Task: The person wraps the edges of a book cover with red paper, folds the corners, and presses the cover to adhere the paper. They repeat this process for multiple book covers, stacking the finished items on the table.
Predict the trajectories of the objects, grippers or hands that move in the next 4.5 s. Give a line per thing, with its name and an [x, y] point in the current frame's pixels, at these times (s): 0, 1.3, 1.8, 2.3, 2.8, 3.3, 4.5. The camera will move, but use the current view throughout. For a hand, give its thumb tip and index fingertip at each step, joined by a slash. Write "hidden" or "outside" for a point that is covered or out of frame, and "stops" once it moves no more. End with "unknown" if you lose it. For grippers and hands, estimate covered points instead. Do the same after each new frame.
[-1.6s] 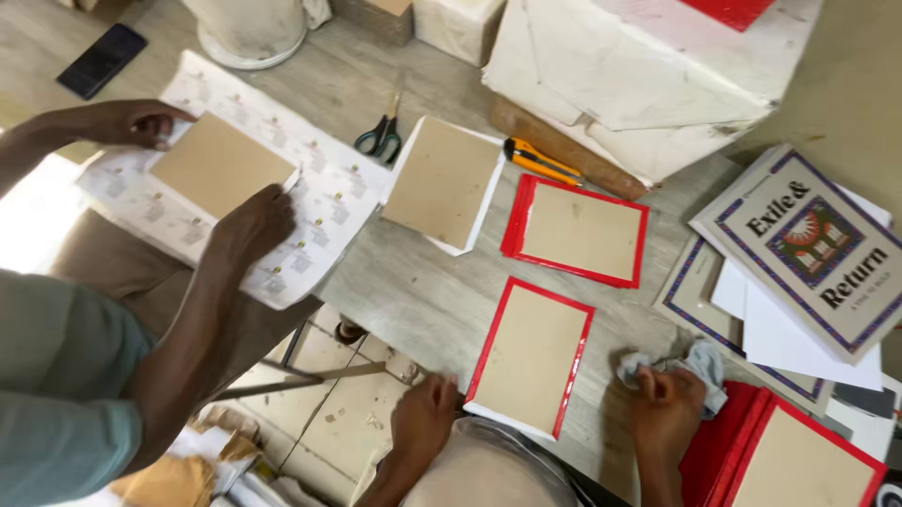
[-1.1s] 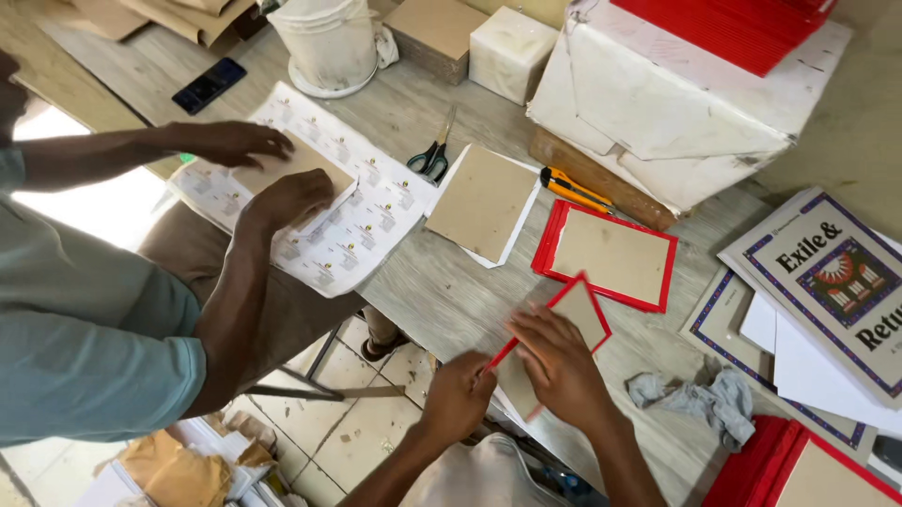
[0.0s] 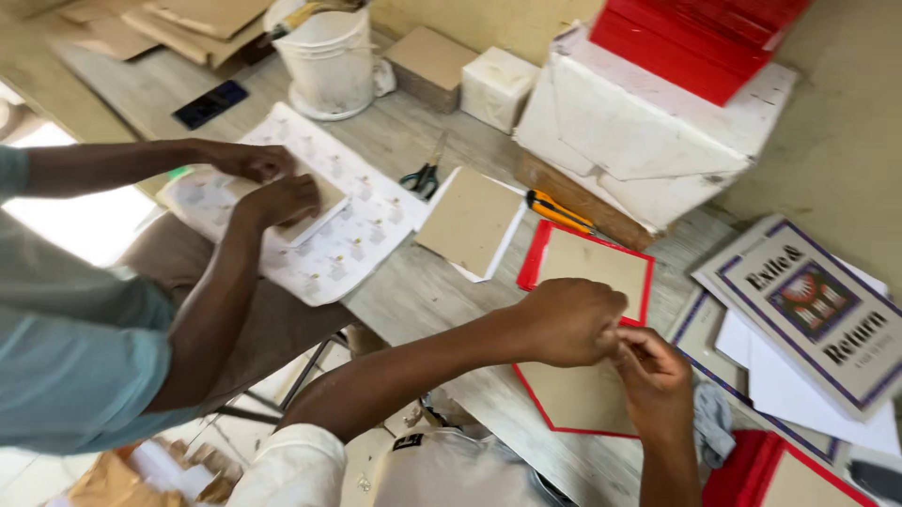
red paper-wrapped cardboard book cover: [585, 383] [618, 370] [623, 356] [583, 351] [562, 347] [550, 341] [551, 358]
left hand: [614, 340]/[597, 329] [642, 304]/[631, 310] [661, 319]/[647, 320] [533, 289]/[521, 320] [552, 293]/[561, 300] [562, 291]/[565, 308] [532, 294]/[533, 315]
right hand: [614, 343]/[612, 338] [648, 318]/[639, 323] [652, 334]/[647, 340] [678, 338]/[669, 337] [587, 317]/[584, 278] [566, 291]/[578, 299] [664, 281]/[658, 260]

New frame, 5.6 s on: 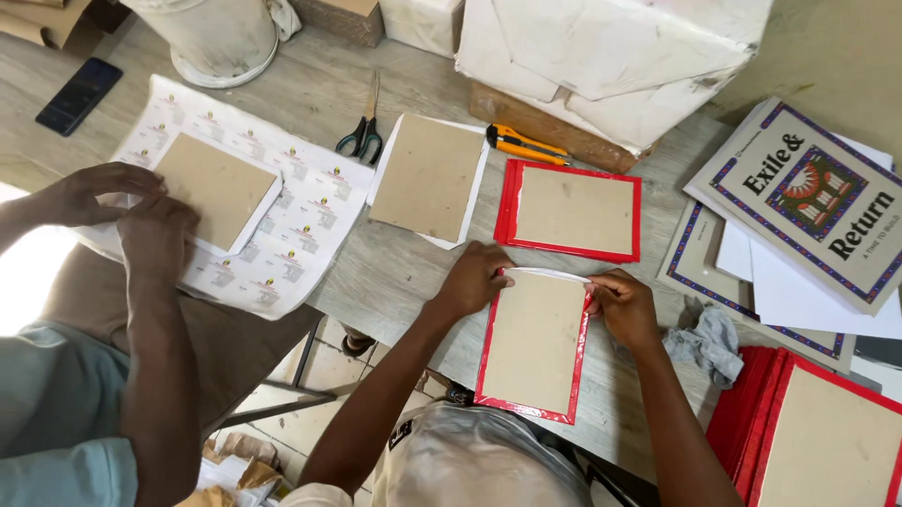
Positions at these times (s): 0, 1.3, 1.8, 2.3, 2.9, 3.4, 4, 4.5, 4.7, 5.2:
red paper-wrapped cardboard book cover: [534, 342] [529, 347] [525, 346] [529, 339] [522, 335] [516, 348] [571, 219] [540, 217] [571, 202] [582, 206]
red paper-wrapped cardboard book cover: [428, 177] [428, 177] [428, 177] [428, 177] [428, 177] [428, 177] [431, 178] [436, 187] [432, 188] [428, 249]
crumpled grey cloth: [705, 345] [624, 253] [575, 250] [567, 239] [695, 344] stops
left hand: [513, 284]/[517, 270] [539, 312]/[541, 289] [538, 321]/[523, 284] [540, 312]/[521, 282] [467, 328]/[459, 313] [469, 377]/[469, 352] [408, 215]/[364, 185] [404, 217]/[393, 216] [394, 214]/[390, 215] [393, 276]/[405, 257]
right hand: [591, 285]/[584, 278] [574, 297]/[557, 278] [530, 285]/[531, 287] [513, 270]/[514, 269] [613, 356]/[638, 393] [561, 301]/[577, 313] [614, 250]/[632, 230] [592, 268]/[598, 247] [629, 255]/[637, 235] [612, 258]/[656, 227]

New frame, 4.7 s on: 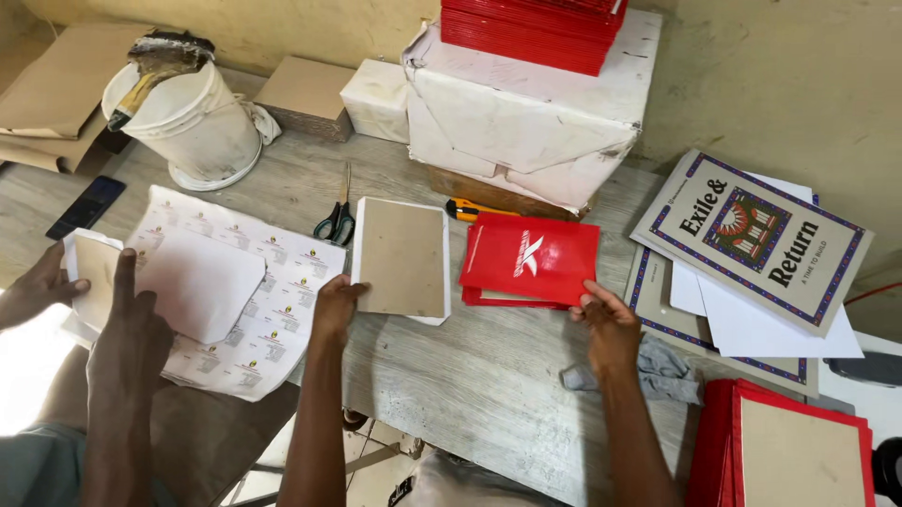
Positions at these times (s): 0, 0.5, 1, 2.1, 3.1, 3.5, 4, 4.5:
red paper-wrapped cardboard book cover: [402, 259] [400, 316] [468, 375] [509, 417] [521, 386] stops
left hand: [369, 285]/[366, 287] [368, 344]/[379, 325] [416, 391]/[433, 384] [468, 376]/[474, 361] [476, 363]/[477, 333] [525, 372]/[529, 345] [526, 374]/[535, 347] [519, 370]/[502, 333]
right hand: [587, 302]/[592, 282] [572, 306]/[608, 273] [623, 380]/[636, 355] [558, 398]/[562, 384] [521, 372]/[563, 350] [524, 376]/[559, 346] [530, 366]/[545, 353] [526, 352]/[537, 337]

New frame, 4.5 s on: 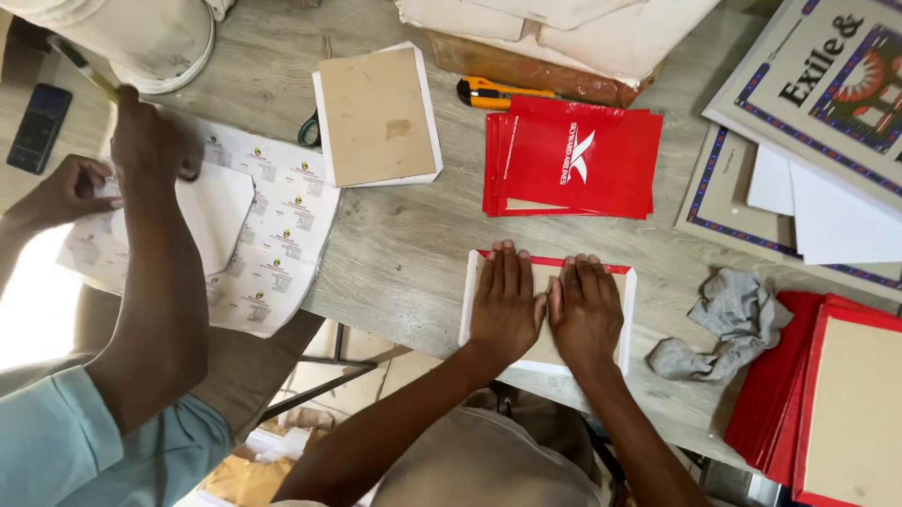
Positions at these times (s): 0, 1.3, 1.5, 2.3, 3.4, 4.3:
red paper-wrapped cardboard book cover: [547, 313] [543, 316] [543, 319] [579, 352] [542, 315] [541, 316]
left hand: [545, 295]/[525, 255] [542, 301]/[540, 254] [567, 276]/[549, 243] [567, 316]/[586, 235] [497, 265]/[502, 244] [557, 297]/[566, 272]
right hand: [553, 276]/[567, 258] [531, 363]/[557, 323] [531, 370]/[560, 326] [609, 311]/[582, 294] [606, 305]/[597, 270] [561, 304]/[573, 271]

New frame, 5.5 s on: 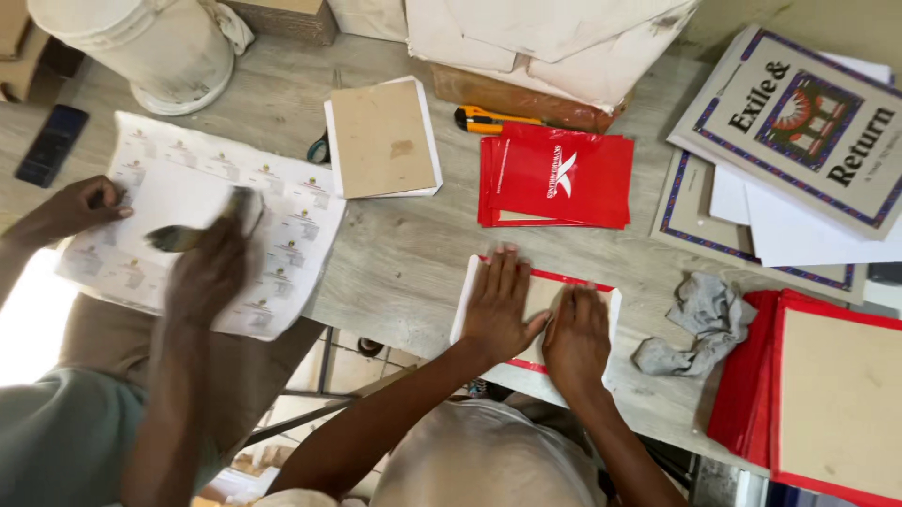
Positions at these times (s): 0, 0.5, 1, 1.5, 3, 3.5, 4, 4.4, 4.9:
red paper-wrapped cardboard book cover: [536, 318] [538, 319] [539, 319] [536, 322] [560, 321] [548, 335] [548, 341] [585, 329] [583, 332]
left hand: [552, 318]/[526, 265] [554, 328]/[514, 264] [551, 324]/[511, 266] [550, 326]/[530, 268] [488, 263]/[499, 263] [581, 268]/[580, 276] [582, 263]/[575, 265] [613, 252]/[604, 255] [606, 250]/[591, 261]
right hand: [554, 313]/[568, 288] [551, 308]/[583, 284] [560, 309]/[587, 283] [537, 389]/[528, 388] [629, 277]/[609, 265] [587, 280]/[569, 297] [598, 270]/[583, 290] [611, 271]/[596, 286] [614, 273]/[597, 285]

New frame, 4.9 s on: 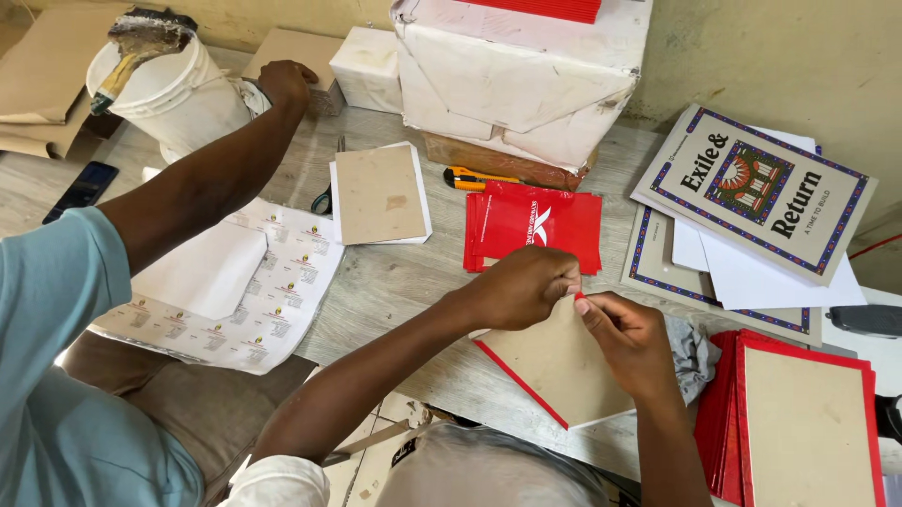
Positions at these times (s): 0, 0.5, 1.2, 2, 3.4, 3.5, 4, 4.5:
red paper-wrapped cardboard book cover: [560, 359] [570, 346] [518, 342] [500, 353] [516, 352] [515, 355] [505, 360] [511, 367]
left hand: [575, 283]/[563, 293] [550, 275]/[570, 250] [530, 301]/[509, 330] [509, 292]/[499, 322] [477, 274]/[472, 306] [477, 275]/[466, 306] [474, 277]/[466, 310] [468, 287]/[470, 305]
right hand: [585, 305]/[571, 316] [631, 298]/[618, 303] [539, 305]/[527, 270] [511, 291]/[522, 293] [580, 333]/[578, 361] [580, 333]/[569, 350] [580, 313]/[567, 321] [578, 313]/[567, 323]

